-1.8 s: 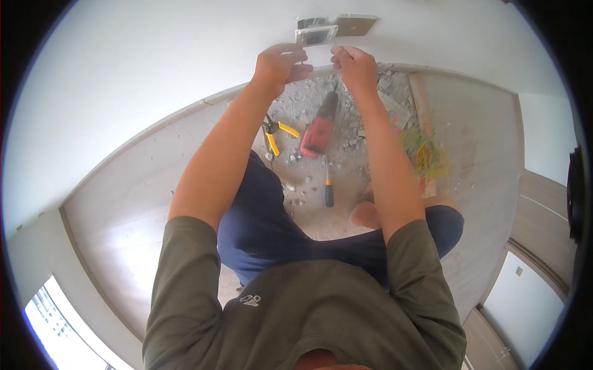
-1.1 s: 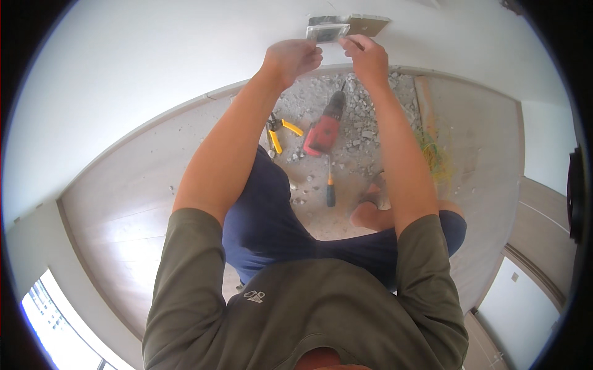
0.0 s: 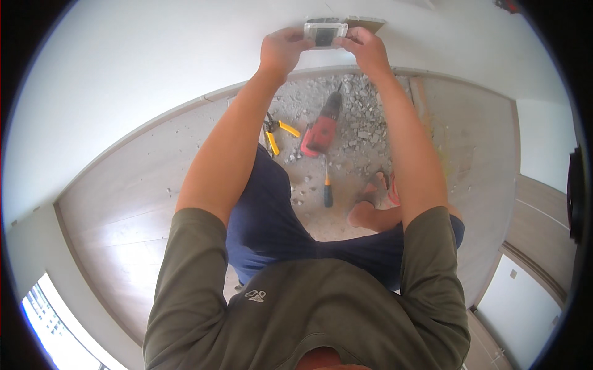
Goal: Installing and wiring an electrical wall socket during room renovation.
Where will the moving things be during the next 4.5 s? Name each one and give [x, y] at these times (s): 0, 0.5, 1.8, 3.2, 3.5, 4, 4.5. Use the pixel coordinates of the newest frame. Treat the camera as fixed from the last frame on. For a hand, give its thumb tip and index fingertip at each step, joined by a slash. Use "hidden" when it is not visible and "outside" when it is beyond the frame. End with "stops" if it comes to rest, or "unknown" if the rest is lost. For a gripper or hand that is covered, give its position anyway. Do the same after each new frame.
white socket module with black center: [325, 36] [327, 40] [324, 38] [329, 42] [315, 40] [311, 42] [313, 47]
red cordless drill: [322, 129] [322, 129] [329, 129] [383, 103] [364, 99] [366, 112] [395, 82]
left hand: [311, 44]/[307, 35] [312, 32]/[313, 40] [319, 40]/[330, 38] [309, 23]/[303, 34] [327, 33]/[296, 37] [304, 29]/[312, 33] [297, 30]/[328, 32]
right hand: [337, 40]/[344, 38] [337, 45]/[348, 46] [314, 136]/[327, 122] [344, 122]/[364, 102] [341, 127]/[356, 106] [339, 134]/[347, 117] [366, 101]/[361, 91]

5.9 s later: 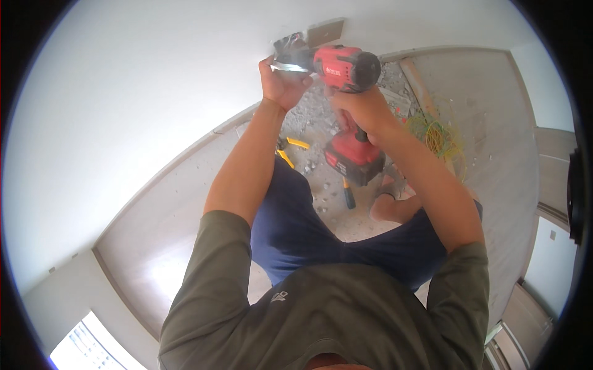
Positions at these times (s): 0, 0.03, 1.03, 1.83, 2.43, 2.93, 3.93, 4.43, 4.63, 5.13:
white socket module with black center: [291, 65] [291, 65] [294, 65] [295, 71] [202, 180] [214, 212] [231, 207] [231, 208] [231, 188] [271, 117]
red cordless drill: [347, 79] [349, 79] [355, 76] [352, 86] [346, 140] [322, 141] [319, 127] [316, 127] [324, 127] [314, 126]
left hand: [272, 54]/[301, 43] [273, 53]/[301, 43] [276, 55]/[301, 44] [278, 58]/[299, 52] [217, 176]/[194, 175] [228, 206]/[202, 211] [241, 198]/[224, 201] [236, 198]/[224, 202] [230, 181]/[225, 180] [266, 104]/[290, 95]
right hand: [333, 97]/[336, 104] [334, 97]/[337, 104] [342, 96]/[345, 103] [341, 109]/[339, 111] [359, 157]/[358, 146] [324, 161]/[327, 144] [326, 141]/[326, 123] [322, 142]/[324, 123] [347, 141]/[341, 124] [474, 241]/[484, 232]

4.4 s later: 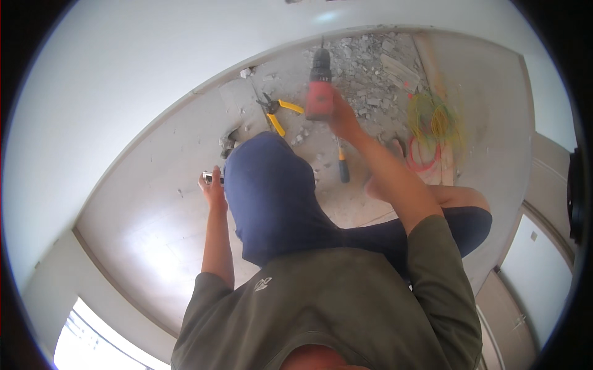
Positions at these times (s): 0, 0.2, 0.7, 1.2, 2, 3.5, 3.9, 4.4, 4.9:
white socket module with black center: [212, 178] [212, 157] [274, 80] [382, 28] [473, 251] [453, 297] [450, 292] hidden hidden
beige socket faceplate: hidden hidden hidden hidden [337, 320] [454, 320] [455, 312] [458, 291] [460, 272]
left hand: [218, 167]/[204, 171] [212, 149]/[205, 147] [270, 61]/[302, 53] [380, 25]/[399, 20] [477, 257]/[477, 245] [452, 298]/[456, 293] [448, 295]/[455, 288] [456, 273]/[459, 266] [446, 249]/[445, 237]
right hand: [321, 109]/[325, 87] [349, 110]/[344, 90] [468, 234]/[478, 226] [377, 314]/[379, 315] [331, 305]/[328, 312] [453, 309]/[452, 298] [454, 299]/[451, 289] [449, 273]/[447, 263] [448, 255]/[445, 246]

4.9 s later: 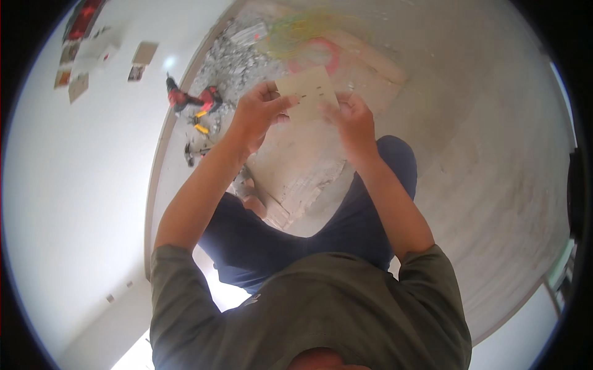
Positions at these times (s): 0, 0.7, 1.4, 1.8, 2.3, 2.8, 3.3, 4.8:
beige socket faceplate: [307, 94] [216, 123] [174, 126] [179, 164] [181, 152] [183, 169] [165, 166] [165, 166]
left hand: [295, 98]/[292, 91] [217, 135]/[208, 134] [169, 134]/[178, 131] [180, 172]/[182, 172] [181, 161]/[182, 161] [187, 175]/[192, 177] [142, 115]/[146, 111] [124, 112]/[126, 107]
right hand: [322, 103]/[328, 101] [230, 133]/[235, 117] [235, 129]/[240, 129] [316, 126]/[320, 117] [333, 129]/[338, 120] [259, 91]/[262, 77] [167, 82]/[173, 79] [212, 132]/[215, 127]

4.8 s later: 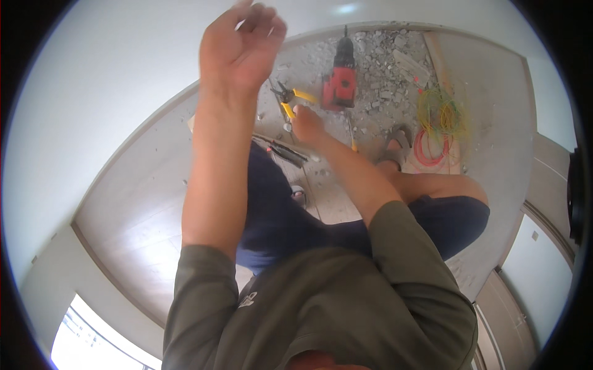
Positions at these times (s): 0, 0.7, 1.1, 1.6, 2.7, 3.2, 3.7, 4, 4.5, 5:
yellow-handled wire stripper: [289, 99] [288, 112] [391, 53] [390, 52] [373, 11] outside outside [369, 6] [371, 2] outside
left hand: [239, 9]/[248, 2] [267, 8]/[273, 4] [324, 3]/[329, 7] [378, 53]/[376, 71] [321, 5]/[325, 5] [333, 2]/[333, 4] [336, 2]/[333, 6] [346, 9]/[348, 10] [347, 4]/[350, 8] [347, 7]/[345, 11]
right hand: [290, 121]/[295, 115] [287, 114]/[295, 110] [414, 70]/[392, 68] [404, 56]/[370, 43] [388, 24]/[379, 17] [367, 8]/[370, 8] [365, 7]/[370, 7] [377, 13]/[382, 12] [382, 12]/[382, 12] [375, 11]/[374, 10]

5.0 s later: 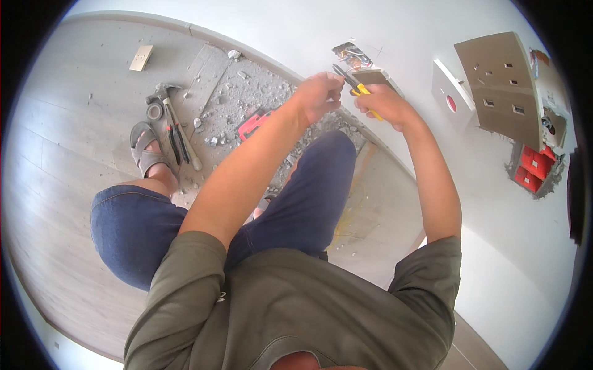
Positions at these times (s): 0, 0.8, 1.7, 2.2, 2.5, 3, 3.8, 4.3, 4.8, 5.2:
yellow-handled wire stripper: [359, 87] [358, 86] [368, 119] [364, 96] [360, 86] [358, 80] [367, 116] [364, 112] [357, 83] [352, 73]
thin electrical wires: [349, 68] [348, 72] [353, 59] [349, 62] [347, 61] [347, 60] [350, 58] [348, 54] [344, 55] [342, 55]
left hand: [342, 81]/[338, 82] [342, 79]/[338, 82] [345, 60]/[345, 65] [340, 67]/[339, 73] [340, 68]/[339, 73] [340, 68]/[339, 74] [333, 64]/[335, 66] [340, 56]/[339, 65] [335, 59]/[336, 67] [335, 60]/[335, 67]
right hand: [357, 102]/[357, 100] [355, 102]/[363, 105] [360, 130]/[355, 130] [356, 101]/[354, 108] [351, 94]/[355, 102] [350, 90]/[354, 96] [363, 127]/[353, 129] [360, 119]/[349, 123] [351, 91]/[347, 97] [345, 81]/[343, 88]

